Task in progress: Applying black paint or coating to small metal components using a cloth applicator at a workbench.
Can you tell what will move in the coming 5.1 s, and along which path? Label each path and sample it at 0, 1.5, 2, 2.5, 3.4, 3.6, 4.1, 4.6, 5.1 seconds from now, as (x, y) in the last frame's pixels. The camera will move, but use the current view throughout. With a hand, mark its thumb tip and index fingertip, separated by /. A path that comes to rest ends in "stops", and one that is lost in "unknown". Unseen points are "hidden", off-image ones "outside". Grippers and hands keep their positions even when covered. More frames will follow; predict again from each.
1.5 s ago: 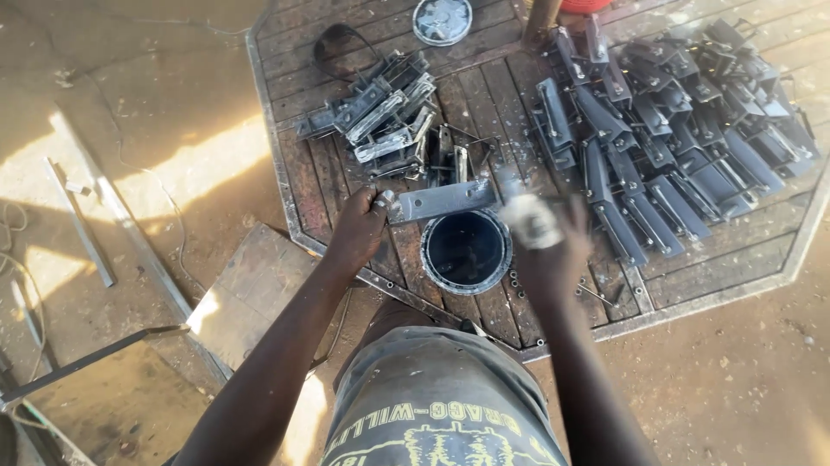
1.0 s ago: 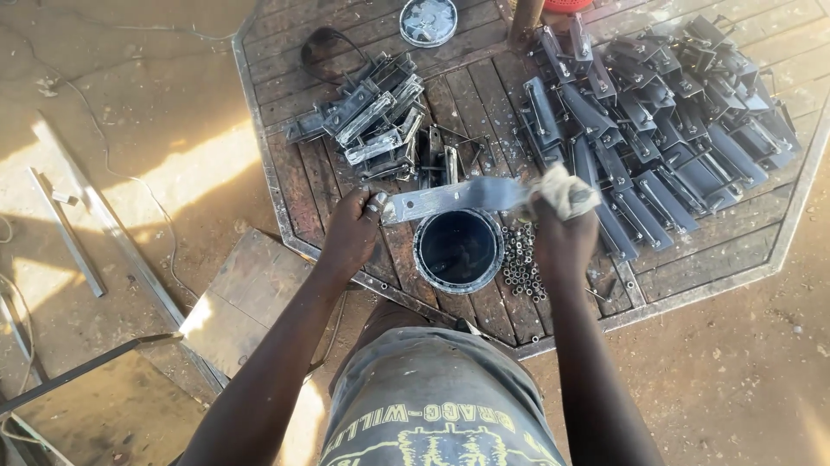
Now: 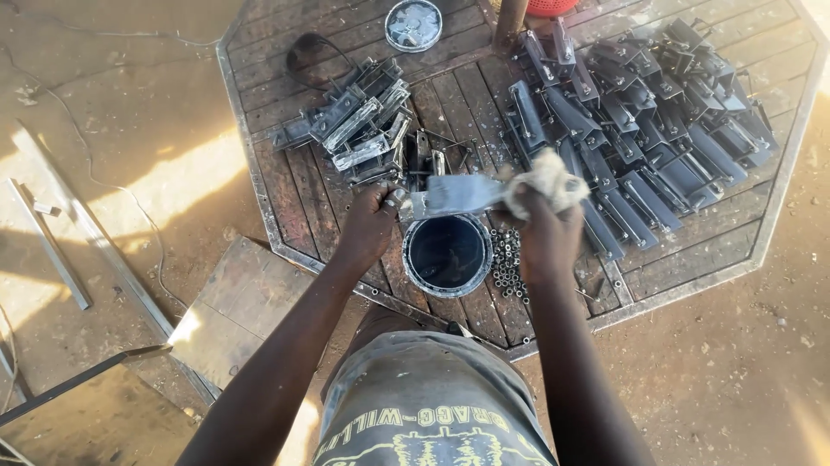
paintbrush with rag-wrapped handle: (495, 193) (468, 185) (536, 153) (531, 156) (544, 209) (510, 207) (490, 183) (551, 183) (488, 224)
grey metal bracket with holes: (425, 205) (431, 187) (435, 166) (441, 164) (415, 178) (413, 184) (417, 201) (415, 196) (396, 193)
left hand: (394, 194)/(406, 198) (384, 190)/(390, 193) (381, 195)/(387, 195) (387, 199)/(386, 198) (369, 199)/(370, 194) (374, 203)/(377, 200) (385, 199)/(392, 198) (376, 196)/(383, 194) (369, 217)/(369, 218)
right hand: (519, 184)/(526, 174) (468, 194)/(483, 162) (533, 167)/(565, 150) (546, 166)/(544, 147) (565, 212)/(573, 202) (530, 216)/(542, 197) (503, 184)/(513, 166) (578, 181)/(581, 173) (505, 240)/(511, 230)

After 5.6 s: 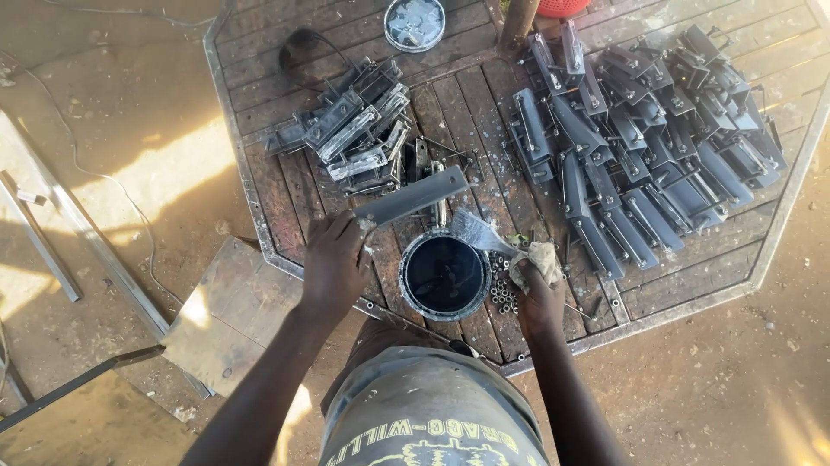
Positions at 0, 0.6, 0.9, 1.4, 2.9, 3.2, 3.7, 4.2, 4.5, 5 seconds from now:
paintbrush with rag-wrapped handle: (501, 246) (507, 261) (540, 245) (503, 260) (499, 280) (495, 277) (482, 275) stops
grey metal bracket with holes: (411, 197) (410, 212) (419, 234) (417, 237) (406, 223) (409, 230) (403, 228) (411, 217) (420, 212) (446, 192)
metal strip with two bolts: (557, 257) (557, 257) (557, 257) (557, 257) (557, 257) (557, 257) (557, 257) (557, 257) (546, 237) (518, 190)
left hand: (363, 240)/(367, 235) (341, 237)/(363, 228) (356, 232)/(373, 237) (364, 231)/(373, 238) (371, 259)/(370, 259) (375, 258)/(371, 259) (369, 258)/(366, 259) (386, 246)/(380, 249) (394, 246)/(393, 242) (422, 239)/(417, 231)
right hand: (519, 261)/(526, 256) (548, 260)/(547, 259) (590, 229)/(575, 235) (531, 227)/(540, 227) (509, 286)/(517, 281) (507, 281)/(517, 277) (562, 276)/(545, 267) (547, 273)/(551, 266) (559, 253)/(559, 252) (517, 202)/(513, 199)

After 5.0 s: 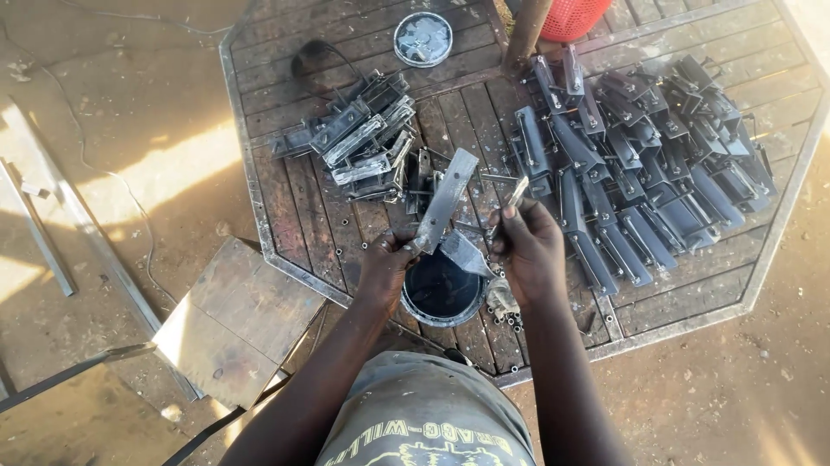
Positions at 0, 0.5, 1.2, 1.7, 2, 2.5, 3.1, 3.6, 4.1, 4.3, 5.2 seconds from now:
paintbrush with rag-wrapped handle: (482, 269) (482, 269) (482, 269) (482, 269) (482, 269) (482, 269) (482, 269) (487, 259) (490, 251) (471, 260) (478, 276)
grey metal bracket with holes: (445, 199) (450, 199) (446, 203) (439, 263) (420, 292) (427, 197) (400, 189) (385, 213) (347, 214) (352, 215) (354, 213)
metal strip with two bolts: (514, 197) (486, 204) (459, 211) (442, 253) (430, 290) (409, 196) hidden hidden (353, 214) (359, 216) (344, 222)
left hand: (419, 244)/(415, 236) (423, 240)/(420, 232) (413, 242)/(413, 236) (395, 258)/(399, 256) (394, 258)/(391, 264) (373, 192)/(363, 181) (412, 202)/(414, 219) (385, 227)/(382, 236) (360, 239)/(314, 212) (366, 245)/(317, 213) (374, 255)/(319, 210)
right hand: (513, 209)/(509, 207) (485, 209)/(483, 210) (460, 213)/(465, 213) (478, 224)/(467, 214) (435, 267)/(414, 249) (432, 209)/(441, 216) (406, 216)/(406, 210) (450, 251)/(450, 239) (497, 273)/(511, 250) (472, 270)/(480, 251) (491, 272)/(494, 269)

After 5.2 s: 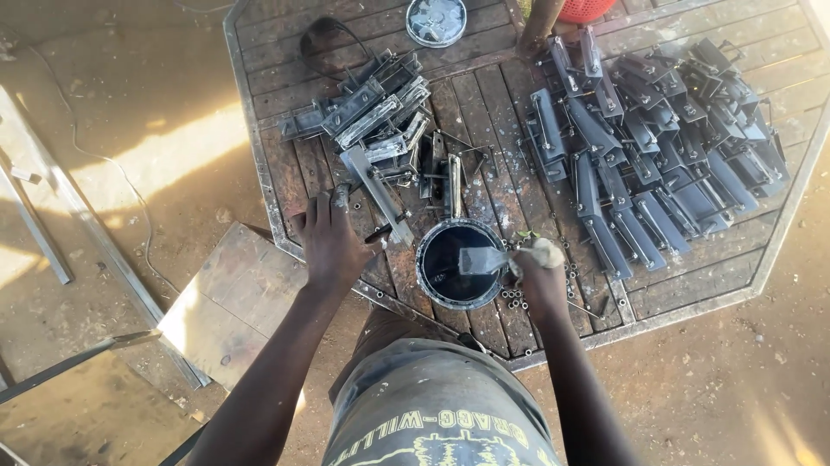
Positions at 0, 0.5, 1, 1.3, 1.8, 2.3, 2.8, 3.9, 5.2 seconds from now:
paintbrush with rag-wrapped handle: (506, 259) (509, 265) (522, 269) (518, 271) (519, 260) (516, 260) (528, 276) (514, 288) (552, 265)
grey metal bracket with holes: (376, 195) (397, 192) (406, 186) (407, 188) (409, 184) (408, 183) (420, 237) (435, 232) (477, 208)
metal strip with two bolts: (367, 205) (388, 203) (395, 198) (396, 202) (399, 198) (399, 198) hidden hidden hidden
left hand: (396, 239)/(341, 191) (406, 244)/(362, 198) (413, 236)/(373, 187) (413, 233)/(373, 189) (415, 237)/(378, 193) (427, 234)/(385, 186) (422, 232)/(394, 218) (455, 226)/(419, 202) (478, 190)/(437, 189)
right hand: (513, 255)/(517, 253) (513, 257)/(504, 265) (523, 259)/(511, 270) (522, 264)/(511, 274) (520, 253)/(508, 263) (513, 253)/(503, 261) (512, 266)/(513, 255) (502, 268)/(503, 256) (533, 251)/(541, 253)

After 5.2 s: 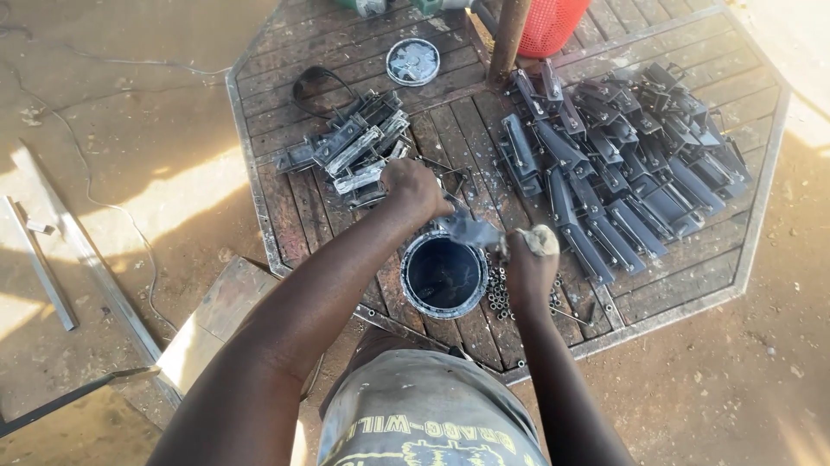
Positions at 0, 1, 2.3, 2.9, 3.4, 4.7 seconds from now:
paintbrush with rag-wrapped handle: (501, 238) (536, 248) (475, 274) (477, 262) (480, 271) (480, 271)
grey metal bracket with holes: (453, 215) (404, 207) (407, 195) (416, 186) (428, 173) (434, 189)
metal strip with two bolts: (582, 315) (582, 315) (582, 315) (582, 315) (583, 304) (484, 186)
left hand: (452, 197)/(414, 199) (403, 188)/(372, 218) (398, 186)/(412, 239) (409, 180)/(421, 233) (419, 162)/(437, 214) (425, 167)/(446, 226)
right hand: (497, 240)/(504, 242) (544, 251)/(544, 244) (488, 291)/(485, 277) (486, 277)/(496, 266) (553, 311)/(560, 300) (490, 202)/(484, 188)

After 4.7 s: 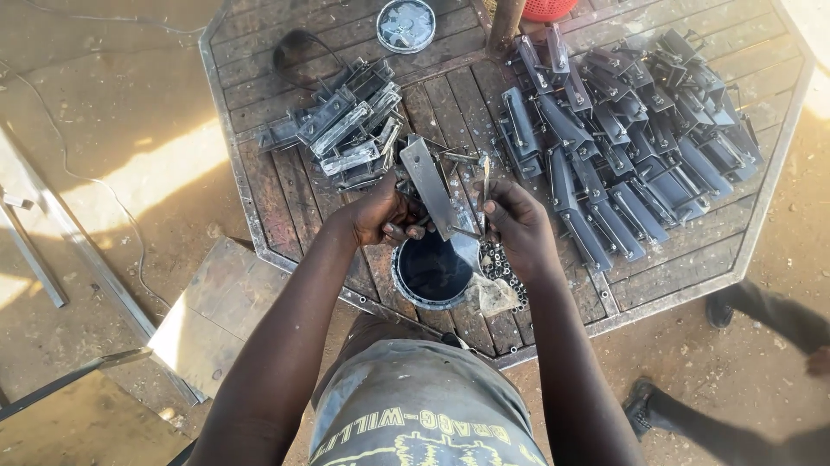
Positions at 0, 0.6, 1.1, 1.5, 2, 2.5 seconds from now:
metal strip with two bolts: (481, 188) (455, 190) stops
left hand: (417, 163)/(439, 225) (420, 162)/(432, 215) (418, 164)/(431, 215) (419, 165)/(431, 217) (436, 171)/(445, 229) (423, 165)/(445, 244)
right hand: (487, 203)/(481, 186) (466, 210)/(463, 199) (457, 205)/(454, 199) (456, 205)/(454, 198) (451, 206)/(459, 194) (449, 230)/(472, 186)

